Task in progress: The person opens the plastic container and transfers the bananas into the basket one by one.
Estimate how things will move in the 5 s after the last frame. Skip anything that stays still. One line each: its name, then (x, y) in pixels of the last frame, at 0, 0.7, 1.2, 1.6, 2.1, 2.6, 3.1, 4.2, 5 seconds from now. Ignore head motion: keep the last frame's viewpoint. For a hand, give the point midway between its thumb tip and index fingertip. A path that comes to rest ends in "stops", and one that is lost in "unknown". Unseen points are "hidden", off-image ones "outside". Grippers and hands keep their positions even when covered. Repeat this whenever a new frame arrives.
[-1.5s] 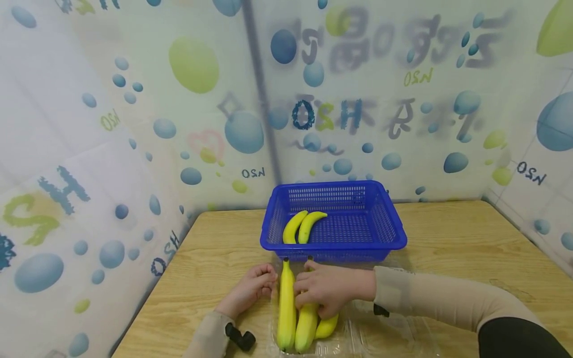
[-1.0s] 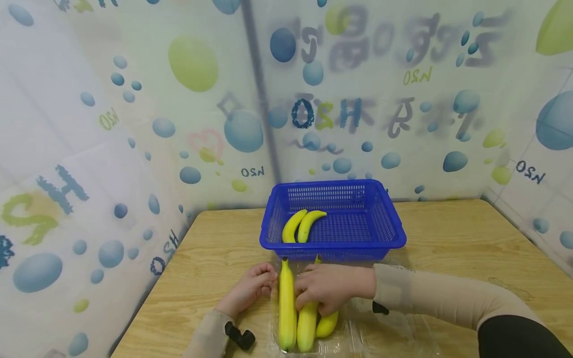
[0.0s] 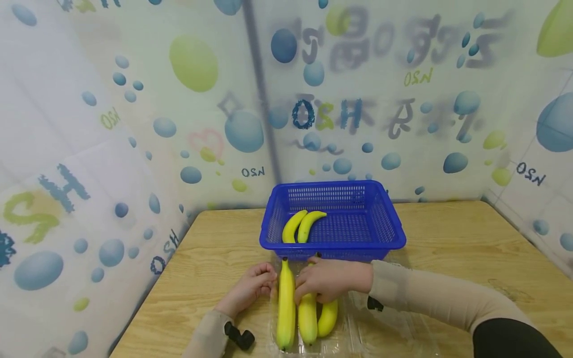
yellow banana: (307, 302) (307, 302) (307, 301) (307, 300) (308, 300) (308, 302) (307, 303) (308, 294) (307, 268)
right hand: (303, 299) (301, 301) (302, 297) (303, 294) (303, 295) (303, 298) (303, 302) (305, 293) (304, 268)

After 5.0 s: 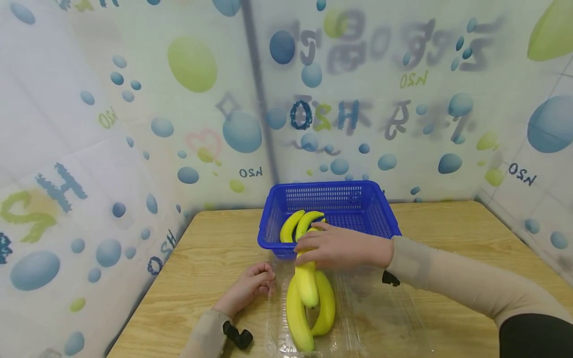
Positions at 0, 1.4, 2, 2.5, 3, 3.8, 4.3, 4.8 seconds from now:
yellow banana: (305, 266) (308, 226) (310, 215) (309, 214) (308, 221) (311, 227) stops
right hand: (302, 266) (305, 226) (307, 214) (306, 213) (304, 219) (305, 229) stops

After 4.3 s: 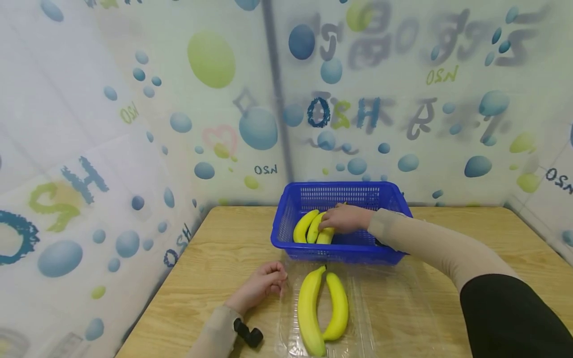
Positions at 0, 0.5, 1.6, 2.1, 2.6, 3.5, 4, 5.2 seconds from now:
right hand: (321, 231) (322, 230) (323, 225) (326, 217) (326, 211) (315, 282) (309, 306) (305, 309)

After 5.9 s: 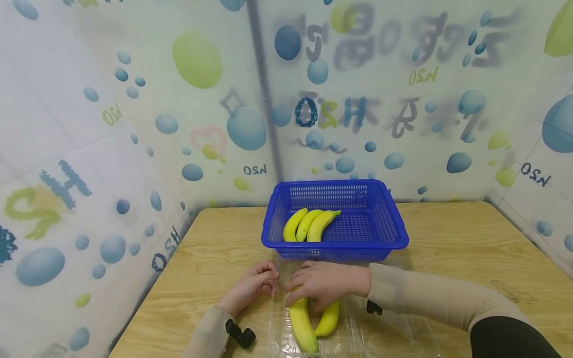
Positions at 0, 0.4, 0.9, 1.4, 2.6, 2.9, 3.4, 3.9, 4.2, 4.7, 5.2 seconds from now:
right hand: (294, 306) (291, 306) (291, 305) (292, 307) (291, 303) (291, 302) (290, 300) (286, 301) (287, 300) (284, 303) (285, 298)

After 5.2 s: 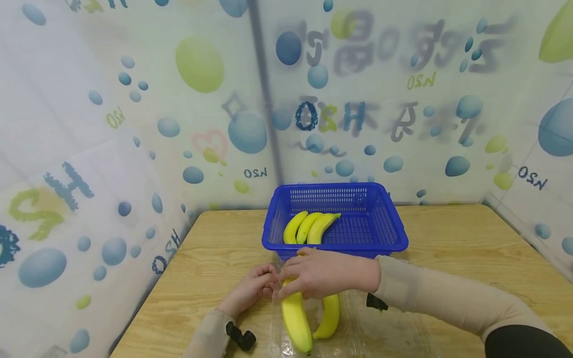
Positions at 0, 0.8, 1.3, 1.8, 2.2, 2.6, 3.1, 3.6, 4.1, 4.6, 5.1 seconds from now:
long yellow banana: (292, 300) (295, 289) (297, 273) (300, 254) (305, 238) (312, 231) (317, 226) (319, 218) (322, 213) stops
right hand: (286, 299) (290, 287) (292, 271) (296, 254) (301, 241) (307, 235) (314, 228) (315, 220) (318, 215) (321, 211) (322, 211)

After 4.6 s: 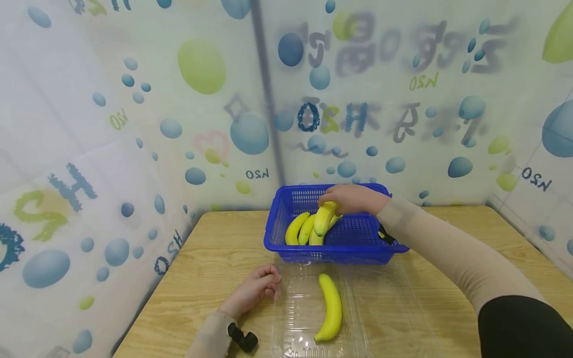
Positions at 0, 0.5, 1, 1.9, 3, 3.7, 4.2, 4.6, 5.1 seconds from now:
long yellow banana: (326, 211) (327, 212) (331, 217) (336, 226) stops
right hand: (323, 212) (324, 212) (326, 215) (333, 225) (333, 231) (333, 229) (331, 222) stops

